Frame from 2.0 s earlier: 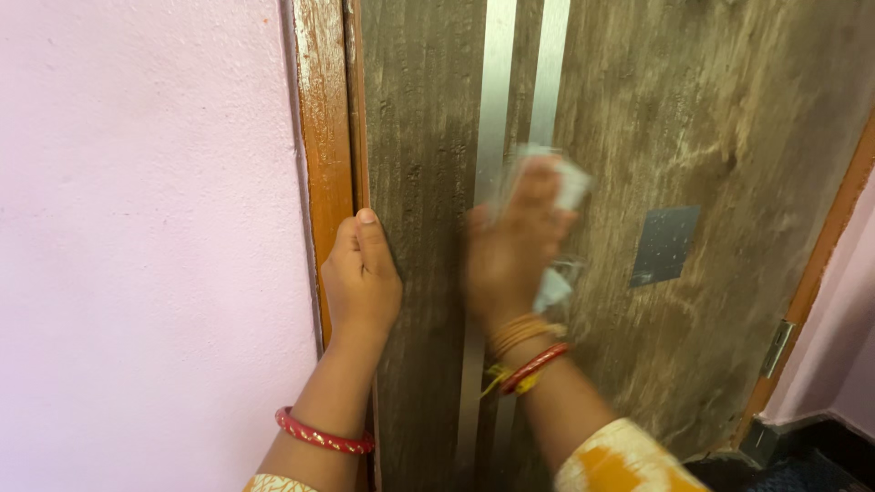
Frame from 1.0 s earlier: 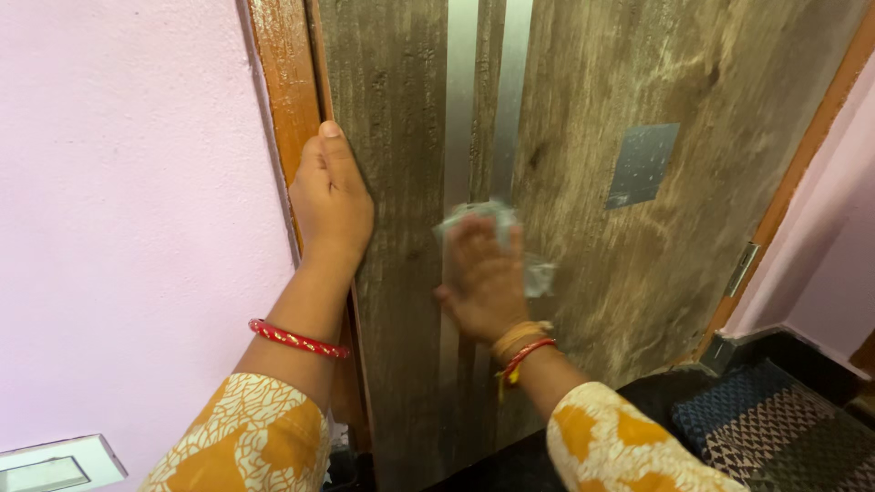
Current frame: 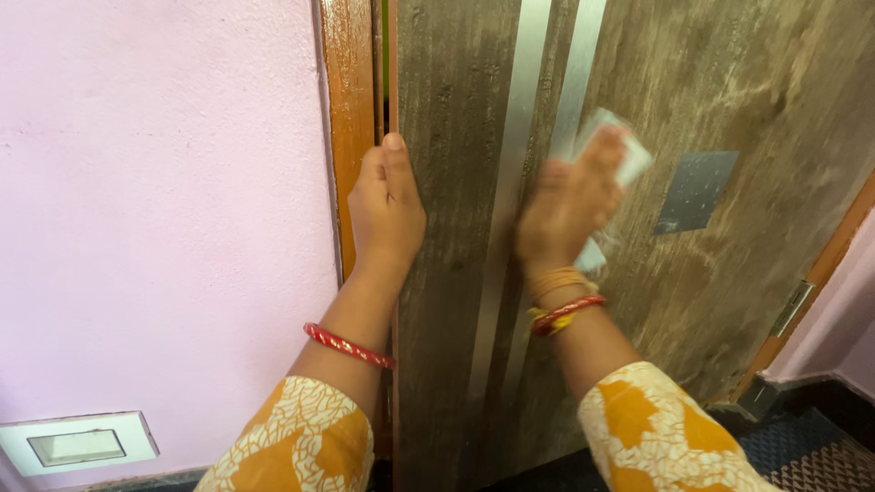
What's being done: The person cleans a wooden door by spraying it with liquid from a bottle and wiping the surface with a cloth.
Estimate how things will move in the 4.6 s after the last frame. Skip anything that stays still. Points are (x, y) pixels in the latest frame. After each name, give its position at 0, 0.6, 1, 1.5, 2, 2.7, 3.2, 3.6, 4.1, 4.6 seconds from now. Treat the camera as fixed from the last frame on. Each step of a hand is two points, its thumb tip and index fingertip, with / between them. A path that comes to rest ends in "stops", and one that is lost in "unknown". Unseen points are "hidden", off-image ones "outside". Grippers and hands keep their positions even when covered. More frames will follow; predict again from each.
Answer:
light blue cloth: (602, 171) (549, 140) (509, 246) (485, 192) (491, 291) (519, 146) (521, 306) (472, 226) (497, 259) (341, 157)
left hand: (397, 139)/(405, 182) (402, 145)/(410, 178) (409, 149)/(414, 184) (401, 153)/(415, 181) (390, 147)/(400, 182) (391, 146)/(399, 178) (389, 149)/(399, 180) (389, 147)/(399, 179) (425, 204)/(369, 182) (340, 198)/(297, 146)
right hand: (557, 163)/(608, 126) (488, 171)/(516, 105) (462, 308)/(453, 249) (419, 240)/(432, 171) (423, 326)/(474, 269) (450, 163)/(506, 103) (483, 350)/(491, 294) (410, 283)/(427, 205) (471, 287)/(507, 238) (436, 263)/(457, 207)

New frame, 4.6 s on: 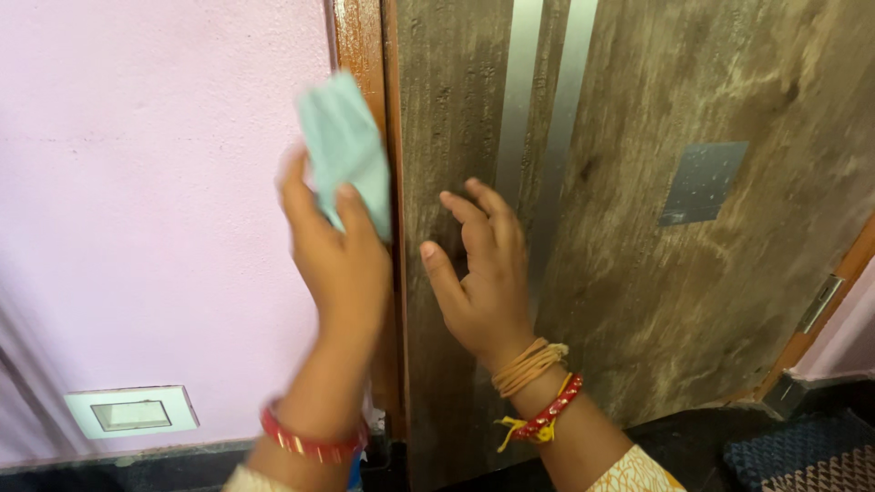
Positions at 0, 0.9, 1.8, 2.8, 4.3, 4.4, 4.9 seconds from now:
light blue cloth: (344, 150) (397, 119) hidden hidden (602, 169) (635, 155) (616, 207)
left hand: (343, 187)/(307, 141) (367, 67)/(405, 83) (386, 259)/(402, 270) (390, 89)/(384, 73) (409, 88)/(411, 132) stops
right hand: (431, 248)/(451, 196) (461, 295)/(474, 227) (455, 295)/(478, 235) (457, 292)/(481, 234) (553, 191)/(631, 155) (580, 153)/(659, 130) (572, 217)/(634, 195)

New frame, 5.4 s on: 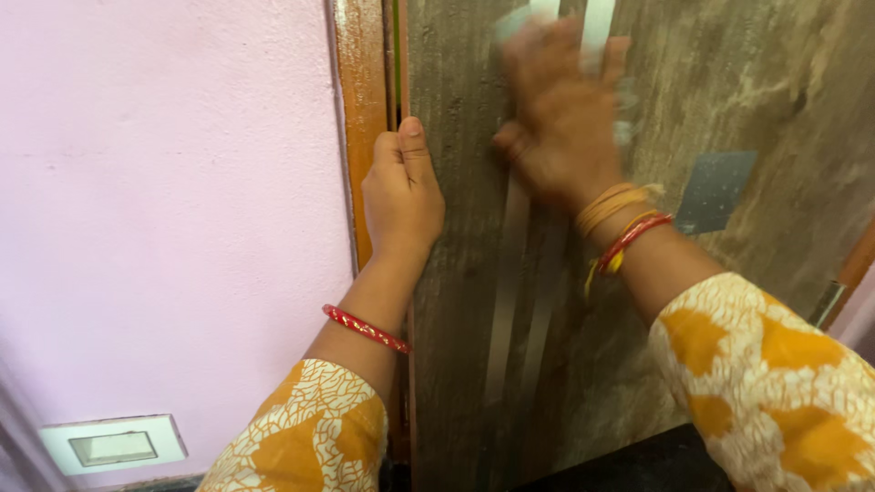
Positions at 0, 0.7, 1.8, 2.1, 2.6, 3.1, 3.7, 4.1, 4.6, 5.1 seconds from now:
light blue cloth: (547, 55) (671, 70) (648, 178) (522, 207) (639, 255) (652, 117) (551, 143) (487, 119) (598, 138) (608, 209)
right hand: (498, 124)/(519, 40) (595, 71)/(658, 21) (586, 197)/(642, 158) (461, 261)/(502, 201) (590, 253)/(641, 243) (588, 135)/(653, 92) (513, 213)/(540, 144) (471, 175)/(490, 104) (512, 106)/(558, 44) unknown

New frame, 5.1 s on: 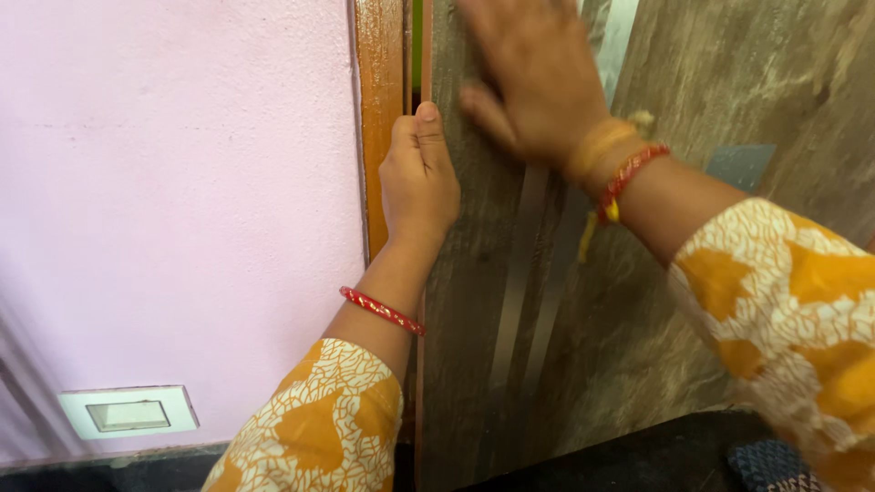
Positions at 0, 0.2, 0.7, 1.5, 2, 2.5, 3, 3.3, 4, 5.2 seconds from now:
light blue cloth: (625, 202) (627, 226) (631, 280) (470, 272) (332, 233) (408, 281) (403, 277) (420, 283) (422, 270) (480, 98)
left hand: (429, 107)/(434, 143) (424, 111)/(428, 144) (424, 110)/(430, 145) (440, 261)/(398, 261) (345, 200)/(334, 245) (426, 260)/(430, 273) (359, 249)/(406, 260) (387, 273)/(404, 289) (408, 274)/(429, 271) (499, 164)/(517, 93)

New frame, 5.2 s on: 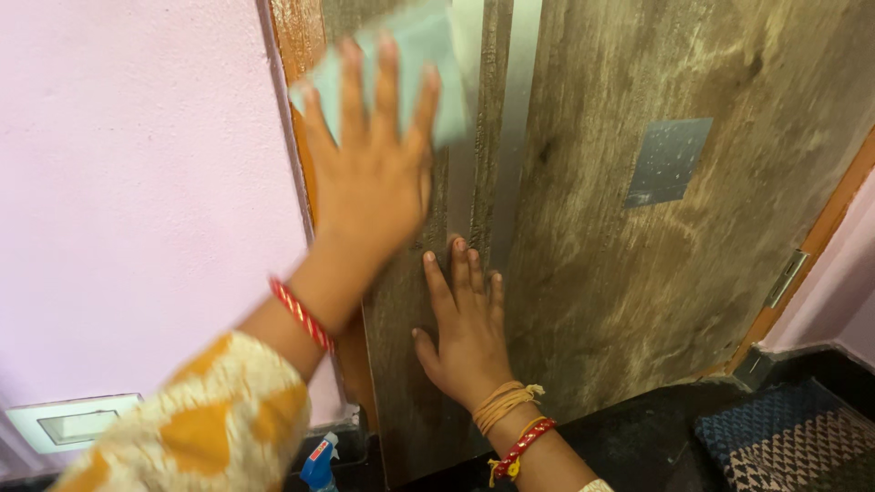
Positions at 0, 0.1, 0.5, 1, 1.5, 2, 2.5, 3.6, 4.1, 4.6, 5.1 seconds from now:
light blue cloth: (390, 82) (412, 179) (368, 22) (355, 82) (386, 226) (388, 242) (382, 81) (390, 38) (434, 186) (452, 217) (523, 73)
left hand: (420, 152)/(428, 75) (429, 219)/(451, 157) (427, 109)/(425, 17) (387, 164)/(392, 91) (403, 275)/(394, 213) (421, 278)/(411, 218) (424, 170)/(421, 84) (445, 135)/(441, 43) (396, 218)/(382, 165) (342, 41)/(340, 81) (337, 43)/(343, 78)
right hand: (418, 330)/(434, 253) (421, 332)/(434, 257) (418, 335)/(433, 264) (460, 251)/(500, 199) (459, 257)/(500, 205) (460, 255)/(502, 205) (460, 257)/(502, 206) (470, 258)/(503, 214) (408, 246)/(414, 168) (402, 261)/(405, 202) (427, 95)/(477, 12)

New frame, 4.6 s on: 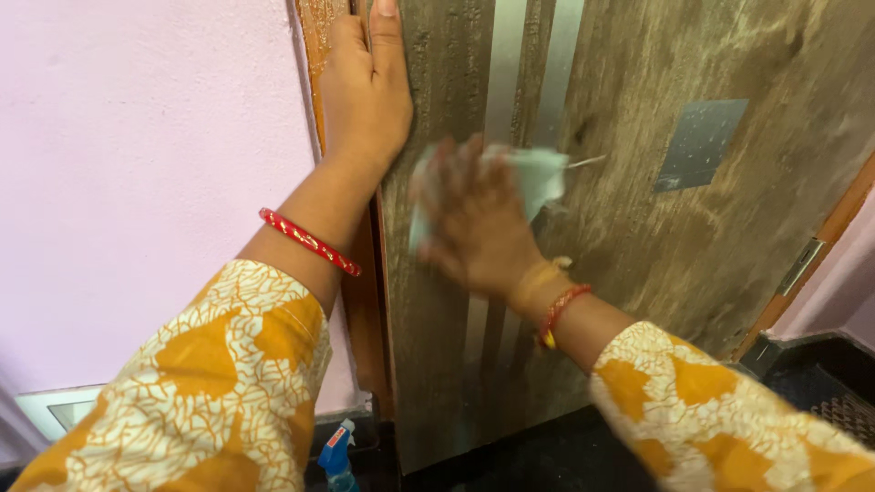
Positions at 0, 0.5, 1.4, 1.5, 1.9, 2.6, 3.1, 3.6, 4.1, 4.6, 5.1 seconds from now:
light blue cloth: (485, 191) (567, 39) (485, 222) (488, 250) (578, 147) (473, 205) (541, 171) (624, 201) (565, 219) (500, 191) (510, 64)
right hand: (434, 237)/(438, 176) (467, 63)/outside (437, 271)/(432, 207) (449, 298)/(429, 243) (528, 152)/(590, 105) (425, 240)/(453, 165) (493, 179)/(552, 132) (591, 172)/(644, 155) (515, 229)/(548, 182) (459, 231)/(447, 170) (448, 98)/(485, 12)

